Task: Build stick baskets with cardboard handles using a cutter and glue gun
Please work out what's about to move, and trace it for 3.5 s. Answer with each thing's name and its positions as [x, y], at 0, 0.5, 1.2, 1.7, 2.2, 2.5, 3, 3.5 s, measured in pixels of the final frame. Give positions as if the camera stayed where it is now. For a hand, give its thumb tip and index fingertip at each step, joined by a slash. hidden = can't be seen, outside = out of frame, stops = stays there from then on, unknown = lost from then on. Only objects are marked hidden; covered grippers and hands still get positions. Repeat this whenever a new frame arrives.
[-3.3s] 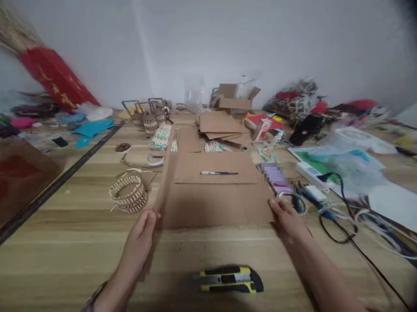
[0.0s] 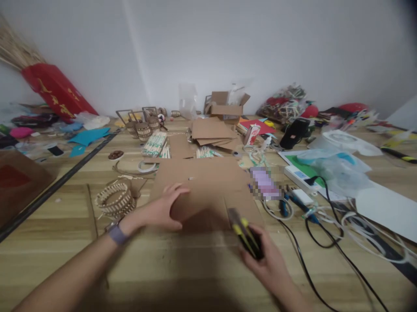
yellow and black utility knife: [245, 234] [257, 213] [256, 212] [265, 211] [224, 227] [223, 241] [246, 226] [251, 213]
small rectangular cardboard piece: [199, 198] [197, 242] [196, 212] [193, 220] [190, 234] stops
wide cardboard strip: [196, 183] [196, 183] [196, 183] [196, 183] [196, 183] [198, 178] [200, 186] [197, 234]
left hand: [177, 228]/[188, 193] [159, 284]/[182, 237] [168, 236]/[184, 206] [164, 243]/[185, 211] [182, 203]/[184, 196] [180, 182]/[181, 178] [178, 192]/[178, 190] [174, 234]/[177, 230]
right hand: [240, 248]/[239, 231] [257, 224]/[261, 222] [251, 214]/[254, 214] [255, 210]/[263, 212] [226, 238]/[224, 229] [226, 251]/[221, 239] [244, 236]/[243, 221] [254, 220]/[253, 203]

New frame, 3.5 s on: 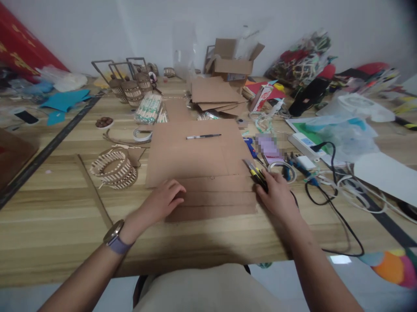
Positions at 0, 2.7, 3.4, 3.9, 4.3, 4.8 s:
small rectangular cardboard piece: [210, 196] [210, 196] [210, 196] [210, 196] [200, 191] [202, 190]
wide cardboard strip: [212, 198] [213, 207] [211, 210] [205, 210] [198, 202] [202, 200]
right hand: [259, 184]/[259, 169] [237, 212]/[232, 185] [234, 216]/[227, 201] [236, 216]/[231, 198] [232, 209]/[226, 190] [234, 205]/[227, 190]

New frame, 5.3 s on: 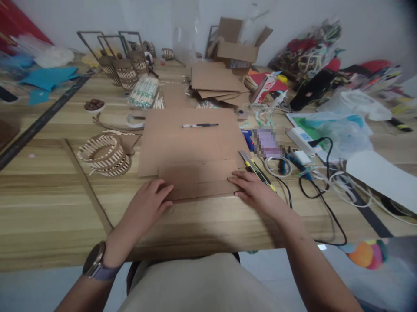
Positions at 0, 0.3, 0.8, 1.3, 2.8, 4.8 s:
black and clear pen: [200, 126] [200, 126] [200, 126] [200, 126] [200, 126] [246, 189]
wide cardboard strip: [199, 189] [199, 189] [199, 189] [201, 188] [201, 188] [216, 185]
left hand: [167, 198]/[171, 187] [166, 197]/[172, 187] [166, 197]/[173, 187] [167, 194]/[173, 186] [174, 193]/[184, 186] [210, 187]/[224, 188]

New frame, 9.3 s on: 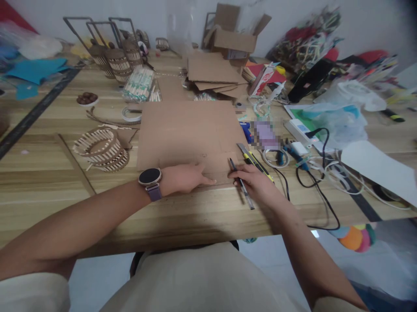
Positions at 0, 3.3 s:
black and clear pen: [241, 183] [291, 196]
left hand: [195, 180]/[216, 184] [202, 172]/[221, 176]
right hand: [237, 179]/[228, 179] [264, 184]/[261, 182]

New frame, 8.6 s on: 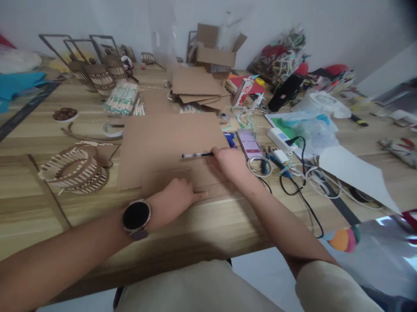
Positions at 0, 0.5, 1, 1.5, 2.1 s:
yellow and black utility knife: [235, 171] [232, 165] [234, 168] [226, 175] [227, 176]
black and clear pen: [199, 155] [198, 154] [198, 154] [196, 153] [201, 143]
wide cardboard strip: [205, 192] [192, 193] [184, 165] [182, 164] [170, 143]
left hand: [184, 196]/[204, 195] [173, 200]/[188, 191] [175, 172]/[180, 167] [176, 168]/[183, 160] [183, 151]/[187, 136]
right hand: [214, 157]/[215, 158] [230, 168]/[230, 165] [235, 174]/[236, 166] [222, 182]/[224, 173] [222, 183]/[224, 174]

